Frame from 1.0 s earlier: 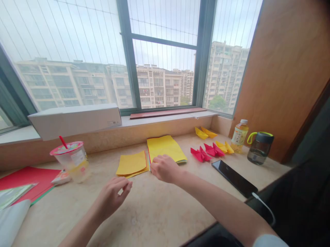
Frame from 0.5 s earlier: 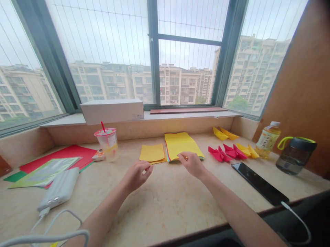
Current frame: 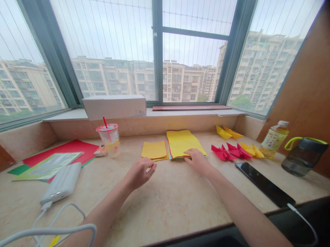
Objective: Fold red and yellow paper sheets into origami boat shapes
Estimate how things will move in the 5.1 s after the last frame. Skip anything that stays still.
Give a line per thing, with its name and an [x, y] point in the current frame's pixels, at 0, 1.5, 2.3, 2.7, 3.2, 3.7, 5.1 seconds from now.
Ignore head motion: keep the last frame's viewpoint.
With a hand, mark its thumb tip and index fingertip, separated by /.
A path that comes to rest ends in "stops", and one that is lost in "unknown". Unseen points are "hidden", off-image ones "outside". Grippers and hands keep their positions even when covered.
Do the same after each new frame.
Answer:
large creased yellow paper sheet: [185, 143] [166, 157] [167, 160] [169, 158] [167, 167] [175, 167] [170, 164]
left hand: [156, 165]/[151, 174] [150, 154]/[151, 147] [153, 156]/[152, 148] [153, 156]/[149, 149] [148, 155]/[148, 149] [154, 158]/[151, 148] [156, 159]/[157, 152]
right hand: [186, 158]/[183, 155] [187, 148]/[185, 145] [183, 154]/[182, 149] [184, 153]/[182, 147] [187, 154]/[184, 153] [189, 148]/[186, 146] [184, 154]/[181, 150]

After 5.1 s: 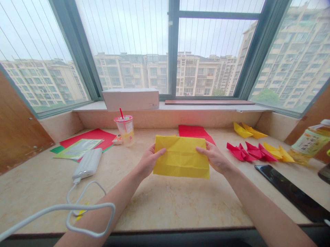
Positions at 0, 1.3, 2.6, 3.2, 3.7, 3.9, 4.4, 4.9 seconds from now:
large creased yellow paper sheet: [181, 156] [185, 160] [172, 146] [178, 145] [178, 163] [180, 166] [181, 164] [174, 171]
left hand: [168, 150]/[168, 144] [171, 154]/[175, 149] [168, 152]/[174, 144] [174, 159]/[179, 151] [170, 152]/[167, 142] [173, 156]/[172, 147] [172, 153]/[177, 146] [173, 157]/[175, 144]
right hand: [197, 148]/[193, 143] [195, 147]/[195, 142] [185, 169]/[177, 166] [184, 159]/[184, 146] [207, 137]/[199, 140] [194, 146]/[186, 153] [190, 153]/[186, 146] [193, 166]/[178, 160]

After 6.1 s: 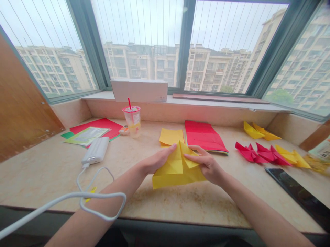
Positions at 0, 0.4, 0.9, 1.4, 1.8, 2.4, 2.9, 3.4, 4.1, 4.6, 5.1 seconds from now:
large creased yellow paper sheet: [178, 168] [178, 169] [176, 170] [178, 171] [180, 166] [177, 150] [187, 144] [187, 141] [184, 144] stops
left hand: [177, 145]/[187, 154] [178, 146]/[186, 153] [180, 147]/[183, 152] [184, 154]/[183, 155] [183, 151]/[183, 150] [175, 141]/[177, 139] [180, 146]/[182, 144] [184, 149]/[181, 145] [186, 152]/[185, 151] [186, 153]/[185, 154] [186, 152]/[184, 150]
right hand: [197, 161]/[184, 157] [197, 163]/[183, 158] [194, 170]/[181, 157] [188, 165]/[183, 152] [193, 153]/[187, 154] [198, 145]/[200, 133] [200, 144]/[208, 129] [198, 146]/[199, 135] [195, 150]/[195, 143] [195, 150]/[196, 148] [197, 156]/[187, 147]

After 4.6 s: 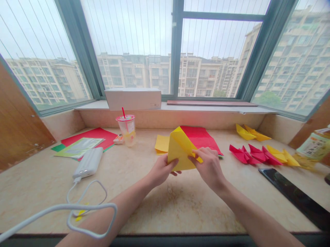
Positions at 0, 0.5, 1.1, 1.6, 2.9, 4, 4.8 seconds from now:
large creased yellow paper sheet: [180, 150] [178, 149] [173, 148] [172, 147] [171, 152] [167, 147] [167, 147]
left hand: [181, 160]/[181, 161] [181, 158]/[180, 157] [175, 151]/[177, 154] [169, 151]/[174, 154] [172, 156]/[176, 151] [172, 155]/[175, 147] [174, 155]/[174, 144]
right hand: [190, 156]/[191, 154] [192, 162]/[182, 153] [183, 163]/[174, 154] [188, 157]/[188, 145] [193, 160]/[184, 156] [187, 159]/[181, 156] [189, 158]/[183, 158]

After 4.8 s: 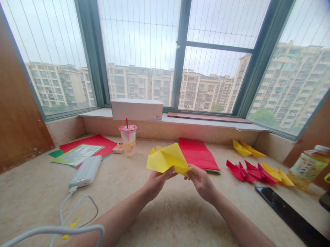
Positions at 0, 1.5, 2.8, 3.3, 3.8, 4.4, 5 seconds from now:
large creased yellow paper sheet: [168, 159] [182, 154] [184, 166] [185, 152] stops
left hand: [174, 167]/[174, 156] [171, 163]/[169, 159] [175, 175]/[179, 179] [163, 157]/[161, 150] [167, 159]/[165, 151] [169, 160]/[166, 156] [168, 160]/[170, 162]
right hand: [188, 172]/[182, 171] [204, 161]/[208, 153] [202, 162]/[198, 162] [204, 159]/[200, 161] [201, 162]/[197, 167] [200, 161]/[196, 164] [204, 159]/[207, 153]

